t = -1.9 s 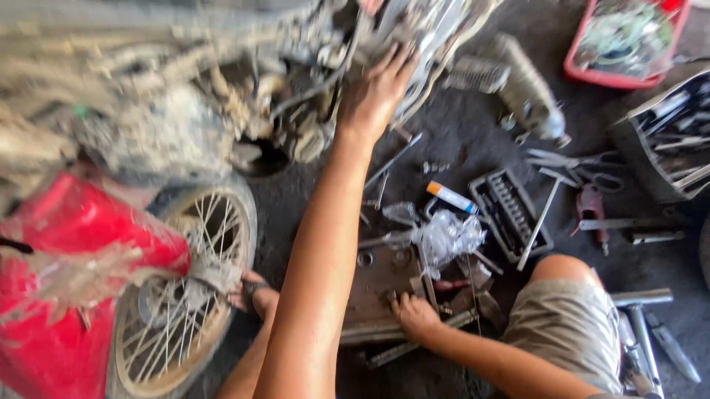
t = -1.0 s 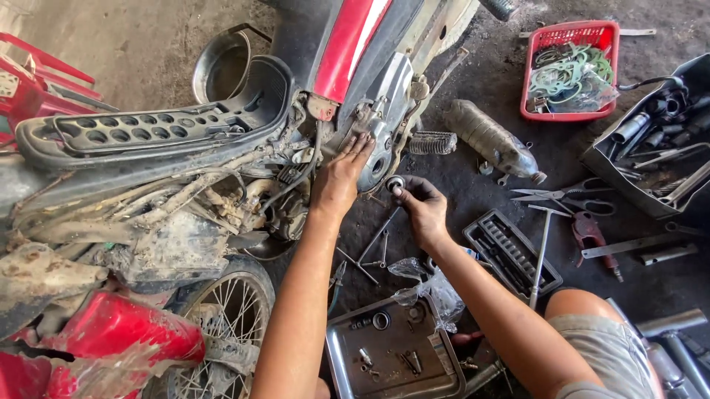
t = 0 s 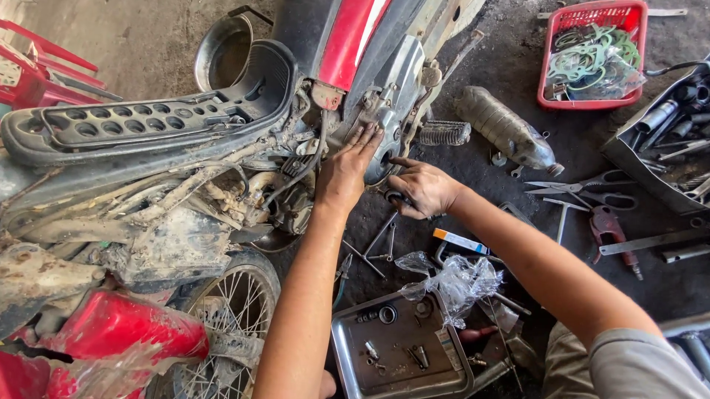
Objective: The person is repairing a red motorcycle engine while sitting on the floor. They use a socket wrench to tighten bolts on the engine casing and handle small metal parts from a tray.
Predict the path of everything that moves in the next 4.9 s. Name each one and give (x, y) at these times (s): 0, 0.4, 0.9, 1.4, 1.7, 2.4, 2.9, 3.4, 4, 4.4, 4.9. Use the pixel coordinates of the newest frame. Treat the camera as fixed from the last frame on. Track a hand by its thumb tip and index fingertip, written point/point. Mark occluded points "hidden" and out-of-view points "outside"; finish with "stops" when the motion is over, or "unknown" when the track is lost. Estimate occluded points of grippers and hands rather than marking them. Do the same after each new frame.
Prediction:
round metal engine inspection cap: (395, 197) (392, 201) (436, 192) (388, 162) stops
right hand: (392, 200)/(391, 191) (395, 204)/(395, 193) (434, 195)/(437, 193) (384, 166)/(394, 166) (391, 166)/(395, 164) (385, 166)/(389, 158) (386, 162)/(389, 148) (384, 171)/(388, 157) (383, 166)/(394, 150) (381, 167)/(388, 152) (379, 156)/(385, 164)

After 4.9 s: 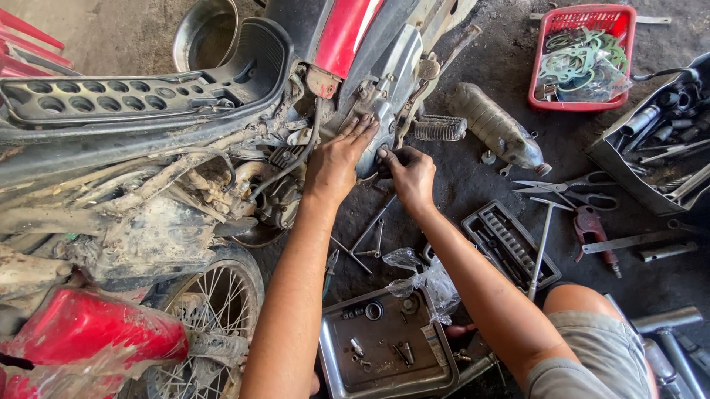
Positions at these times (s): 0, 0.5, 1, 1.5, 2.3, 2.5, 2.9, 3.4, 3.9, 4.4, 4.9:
right hand: (375, 150)/(380, 158) (381, 146)/(384, 157) (376, 157)/(385, 155) (381, 159)/(384, 150) (379, 161)/(380, 153) (377, 158)/(388, 143) (378, 161)/(385, 142) (381, 163)/(379, 147) (378, 152)/(385, 151) (377, 151)/(386, 154) (381, 162)/(385, 150)

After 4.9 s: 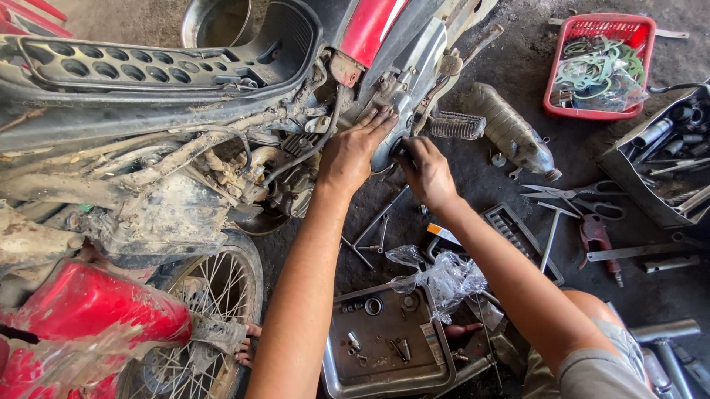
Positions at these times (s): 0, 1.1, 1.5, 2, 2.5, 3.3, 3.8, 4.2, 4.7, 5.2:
long T-handle socket wrench: (380, 215) (380, 215) (380, 215) (380, 215) (380, 215) (380, 215) (380, 215) (381, 218) (462, 234) outside
left hand: (364, 149)/(395, 117) (363, 145)/(394, 114) (362, 149)/(393, 118) (361, 148)/(394, 116) (363, 147)/(394, 116) (364, 147)/(394, 118) (368, 146)/(395, 117) (366, 153)/(392, 122) (371, 152)/(400, 119) (507, 238)/(508, 235)
right hand: (397, 155)/(402, 144) (398, 154)/(407, 139) (387, 154)/(404, 137) (387, 150)/(402, 144) (394, 140)/(404, 144) (406, 136)/(392, 167) (422, 134)/(408, 172) (383, 225)/(380, 215) (460, 237)/(457, 227) outside

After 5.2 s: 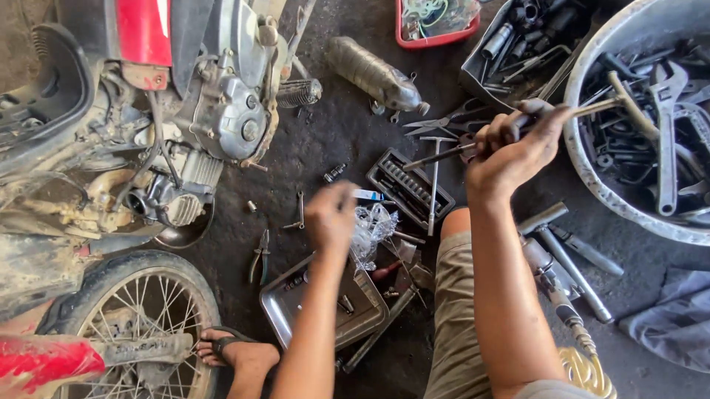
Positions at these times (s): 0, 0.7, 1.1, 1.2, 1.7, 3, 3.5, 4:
long T-handle socket wrench: (514, 134) (496, 125) (466, 140) (452, 145) (403, 162) (386, 203) (396, 194) (361, 200)
dark screwdriver bit: hidden hidden hidden hidden (304, 178) (284, 209) (302, 198) (280, 172)
left hand: (352, 185)/(350, 183) (423, 212)/(418, 203) (382, 194)/(379, 193) (353, 192)/(351, 181) (300, 184)/(302, 174) (292, 216)/(288, 202) (274, 200)/(287, 206) (253, 161)/(268, 155)
right hand: (567, 115)/(519, 107) (554, 112)/(530, 102) (565, 114)/(523, 123) (556, 116)/(525, 102) (504, 128)/(472, 114) (507, 162)/(475, 153) (490, 164)/(466, 155) (420, 206)/(415, 213)

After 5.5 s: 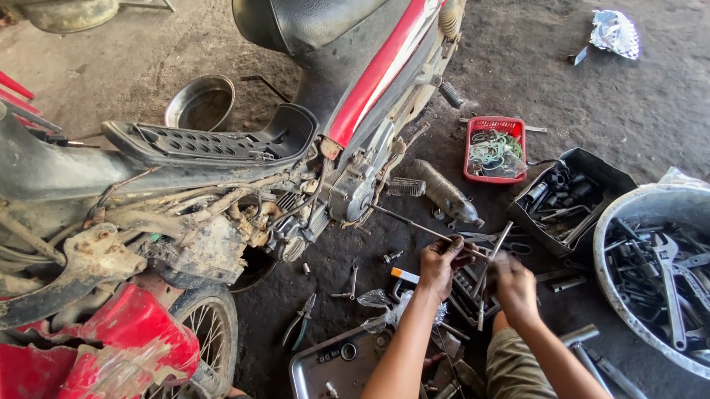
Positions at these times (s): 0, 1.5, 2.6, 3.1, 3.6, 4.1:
long T-handle socket wrench: (440, 236) (433, 243) (436, 242) (433, 238) (454, 236) (449, 222)
dark screwdriver bit: (378, 208) (374, 209) (378, 208) (377, 204) (399, 195) (396, 188)
left hand: (461, 240)/(463, 239) (446, 239)/(447, 238) (469, 260)/(477, 267) (474, 258)/(468, 259) (416, 205)/(411, 198) (411, 196)/(410, 190)
right hand: (496, 257)/(490, 262) (485, 282)/(485, 260) (457, 248)/(455, 250) (458, 249)/(456, 251) (476, 256)/(474, 249) (486, 251)/(476, 232)

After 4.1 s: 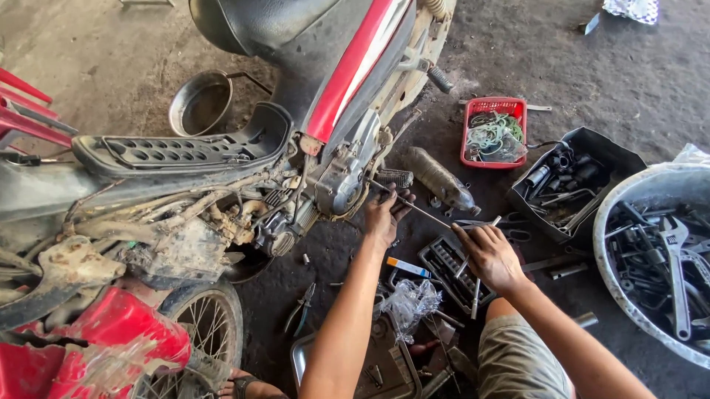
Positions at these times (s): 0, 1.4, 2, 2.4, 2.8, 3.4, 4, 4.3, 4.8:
long T-handle socket wrench: (430, 217) (427, 224) (426, 223) (428, 220) (427, 224) (427, 218) (436, 214) (485, 277) (448, 275)
dark screwdriver bit: (376, 184) (369, 187) (366, 186) (366, 185) (367, 188) (369, 185) (380, 180) (433, 243) (436, 241)
left hand: (394, 192)/(394, 185) (434, 216)/(432, 216) (430, 214)/(427, 213) (429, 210)/(426, 211) (456, 218)/(460, 222) (463, 230)/(451, 221) (472, 238)/(455, 244) (393, 307)/(395, 303) (328, 377)/(327, 372)
right hand: (464, 247)/(455, 228) (471, 256)/(463, 243) (470, 241)/(468, 247) (483, 239)/(487, 227) (455, 242)/(457, 241) (463, 239)/(472, 247) (468, 237)/(473, 242) (511, 303)/(507, 288) (460, 323)/(456, 303)

